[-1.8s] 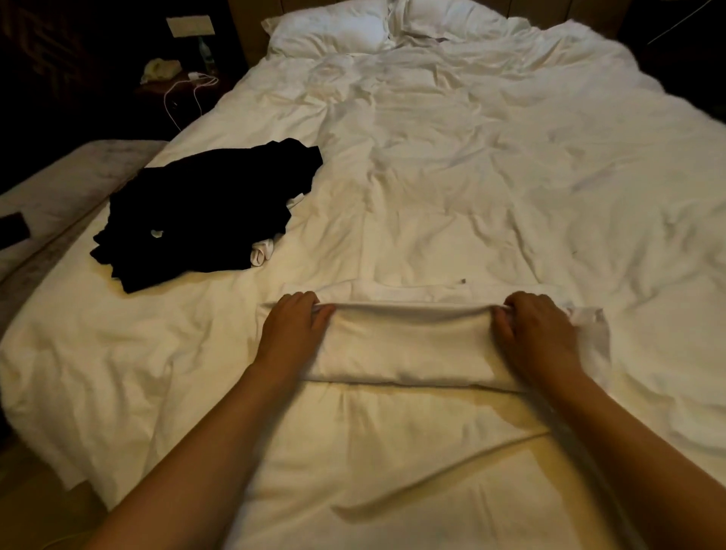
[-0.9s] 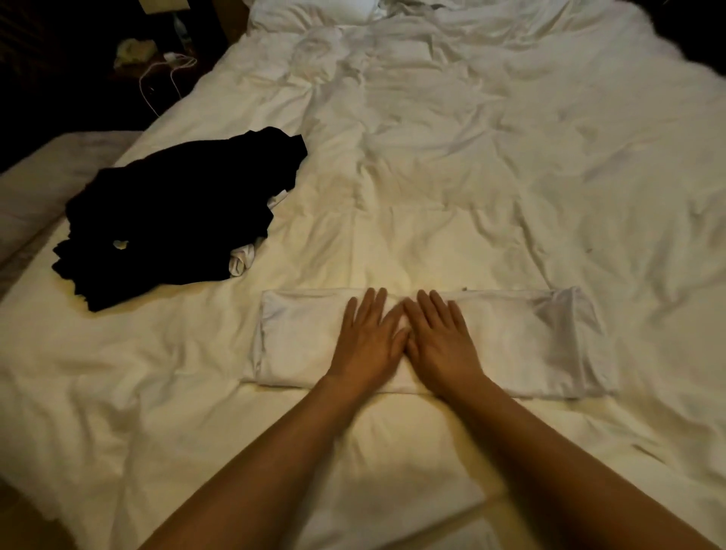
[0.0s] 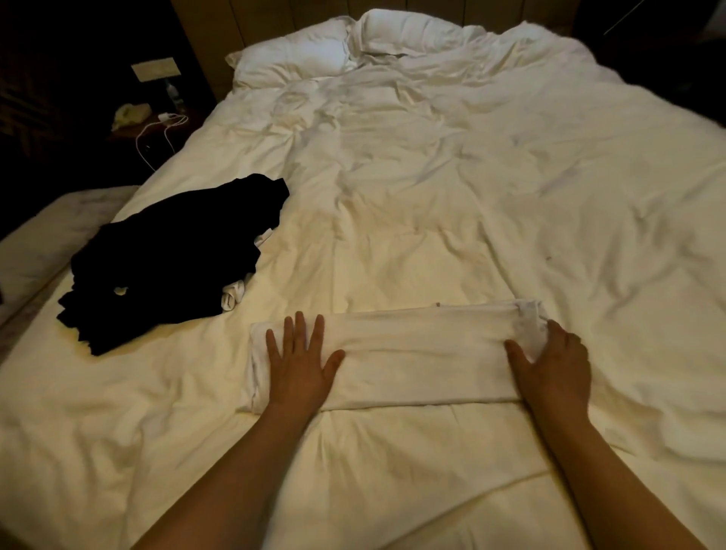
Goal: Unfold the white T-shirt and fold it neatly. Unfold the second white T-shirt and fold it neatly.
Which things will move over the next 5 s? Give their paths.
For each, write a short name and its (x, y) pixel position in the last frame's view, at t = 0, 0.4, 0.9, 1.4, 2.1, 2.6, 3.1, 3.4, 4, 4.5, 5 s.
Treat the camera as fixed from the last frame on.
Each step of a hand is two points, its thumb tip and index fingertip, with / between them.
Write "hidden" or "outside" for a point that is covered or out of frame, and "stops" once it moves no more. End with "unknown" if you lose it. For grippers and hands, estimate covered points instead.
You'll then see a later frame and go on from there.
plain white folded T-shirt: (408, 356) (394, 361) (387, 363) (357, 357) (336, 358) (338, 358) (380, 344) (454, 325) (573, 291) (564, 303) (573, 279)
left hand: (339, 348)/(316, 324) (450, 377)/(448, 346) (542, 320)/(527, 342) (415, 337)/(407, 339) (260, 338)/(261, 351) (278, 344)/(262, 363) (324, 327)/(320, 339) (412, 295)/(405, 307) (552, 254)/(527, 269) (576, 287)/(548, 262) (513, 283)/(496, 262)
right hand: (511, 346)/(553, 330) (525, 336)/(545, 340) (513, 342)/(519, 345) (472, 352)/(469, 349) (379, 356)/(389, 340) (374, 348)/(383, 354) (441, 338)/(445, 344) (541, 316)/(535, 308) (696, 267)/(683, 263) (613, 283)/(626, 262) (557, 286)/(574, 260)

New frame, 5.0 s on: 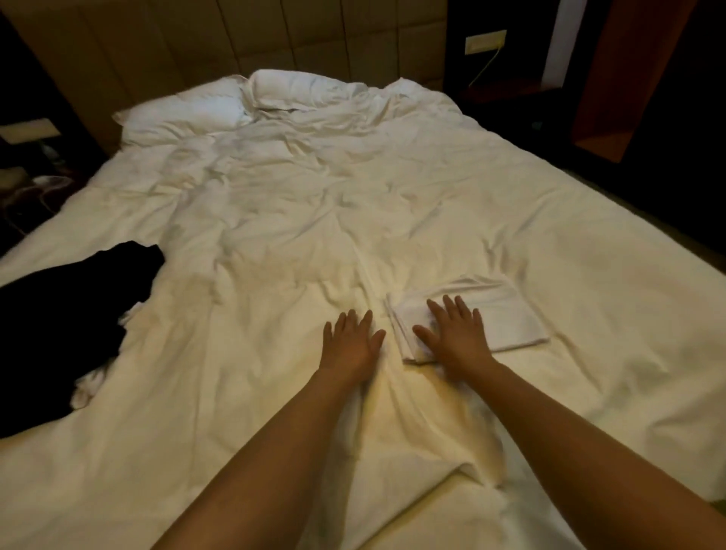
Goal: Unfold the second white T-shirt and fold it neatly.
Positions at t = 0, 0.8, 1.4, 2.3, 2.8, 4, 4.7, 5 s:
white T-shirt with green cactus lettering: (87, 388) (87, 388) (87, 388) (87, 388) (84, 393) (155, 420) (250, 393) (231, 418)
left hand: (379, 330)/(366, 309) (118, 435)/(115, 405) (65, 449)/(57, 426) (60, 411)/(69, 410) (69, 415)/(84, 399) (210, 413)/(202, 429) (231, 350)/(249, 354) (230, 381)/(229, 384)
right hand: (417, 327)/(431, 299) (160, 410)/(183, 365) (76, 439)/(101, 409) (106, 388)/(103, 401) (152, 397)/(149, 414) (220, 421)/(231, 436) (349, 357)/(349, 386) (324, 388)/(334, 410)

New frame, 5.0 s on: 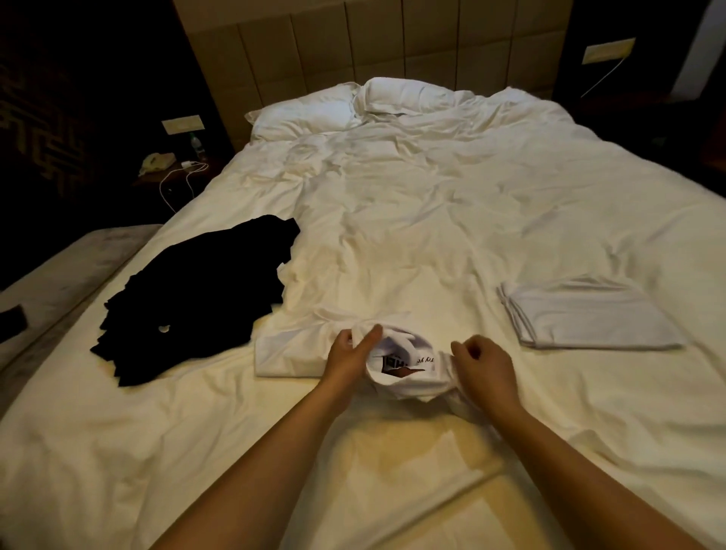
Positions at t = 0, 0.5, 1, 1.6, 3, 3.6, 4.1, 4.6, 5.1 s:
white T-shirt with green cactus lettering: (374, 357) (367, 367) (349, 381) (342, 394) (337, 397) (336, 398) (326, 395) (336, 399) (331, 406)
left hand: (382, 324)/(370, 332) (365, 355)/(362, 354) (293, 371)/(303, 377) (253, 372)/(252, 370) (262, 378)/(270, 380) (264, 348)/(265, 357) (250, 324)/(251, 333) (249, 357)/(248, 370) (230, 404)/(227, 417)
right hand: (456, 347)/(465, 367) (391, 322)/(392, 332) (346, 347)/(354, 344) (328, 328)/(329, 314) (322, 346)/(320, 340) (313, 331)/(311, 308) (293, 298)/(287, 311) (324, 358)/(318, 363) (308, 364)/(300, 359)

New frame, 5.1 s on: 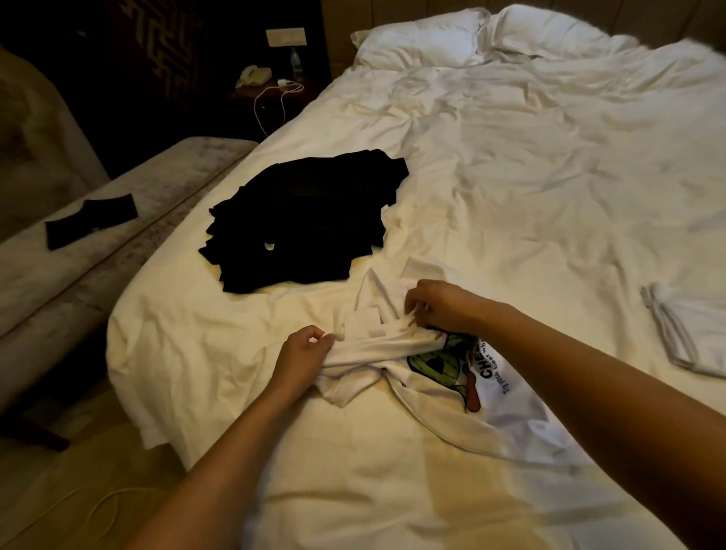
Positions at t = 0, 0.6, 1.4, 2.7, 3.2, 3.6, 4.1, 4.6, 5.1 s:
white T-shirt with green cactus lettering: (440, 367) (458, 353) (620, 241) (521, 311) (523, 303) (529, 276) (648, 97) outside (685, 355)
left hand: (333, 337)/(331, 349) (344, 240)/(348, 252) outside (475, 154)/(455, 171) (479, 181)/(457, 201) (485, 124)/(474, 145) outside unknown
right hand: (416, 318)/(407, 310) (482, 210)/(489, 224) outside (635, 259)/(639, 248) (656, 180)/(645, 215) (687, 118)/(666, 157) outside unknown

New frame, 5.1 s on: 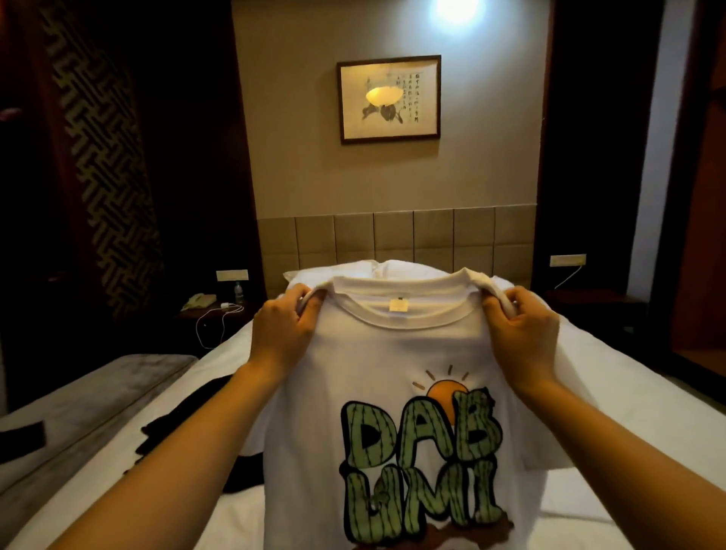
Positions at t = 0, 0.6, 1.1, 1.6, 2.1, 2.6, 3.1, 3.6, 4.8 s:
white T-shirt with green cactus lettering: (420, 471) (414, 524) (416, 544) (417, 549) (416, 539) (413, 533) (408, 537) (406, 543) outside
left hand: (319, 291)/(311, 310) (336, 400)/(323, 420) (346, 420)/(333, 437) (351, 427)/(339, 441) (319, 446)/(310, 433) (309, 521)/(295, 509) outside outside outside
right hand: (486, 292)/(492, 310) (450, 401)/(458, 422) (433, 416)/(442, 433) (430, 431)/(443, 436) (419, 438)/(436, 427) (373, 537)/(377, 532) outside outside outside

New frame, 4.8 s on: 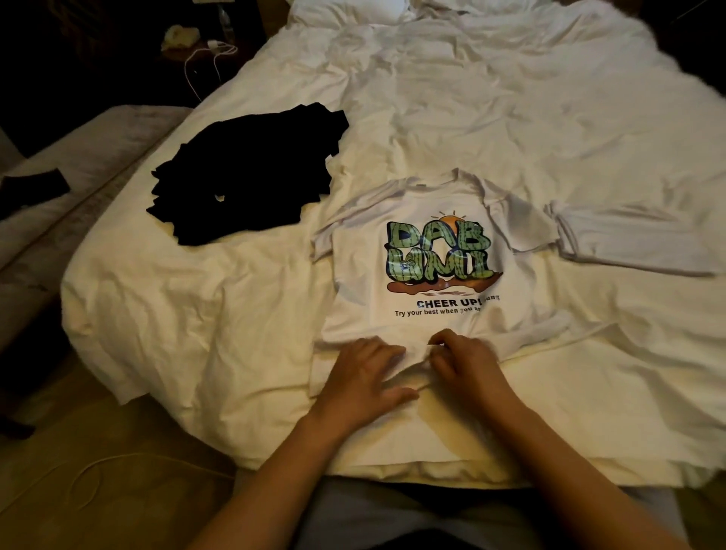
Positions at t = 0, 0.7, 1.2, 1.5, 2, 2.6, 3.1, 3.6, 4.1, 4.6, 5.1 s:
white T-shirt with green cactus lettering: (440, 278) (443, 282) (449, 285) (451, 285) (464, 289) (470, 289) (469, 291) (456, 294) (447, 294) (440, 300) (437, 294)
left hand: (411, 385)/(402, 359) (391, 363)/(383, 367) (493, 387)/(488, 362) (501, 365)/(497, 359) (520, 395)/(509, 397) (563, 419)/(557, 414) (590, 425)/(585, 415) (424, 384)/(424, 383) (328, 356)/(321, 369) (312, 373)/(297, 389) (320, 318)/(311, 330)
right hand: (432, 354)/(431, 346) (494, 354)/(484, 342) (553, 365)/(539, 337) (553, 340)/(551, 332) (608, 394)/(612, 402) (644, 357)/(643, 378) (605, 378)/(619, 355) (446, 391)/(446, 380) (356, 408)/(353, 398) (344, 419)/(345, 416) (345, 344)/(351, 341)

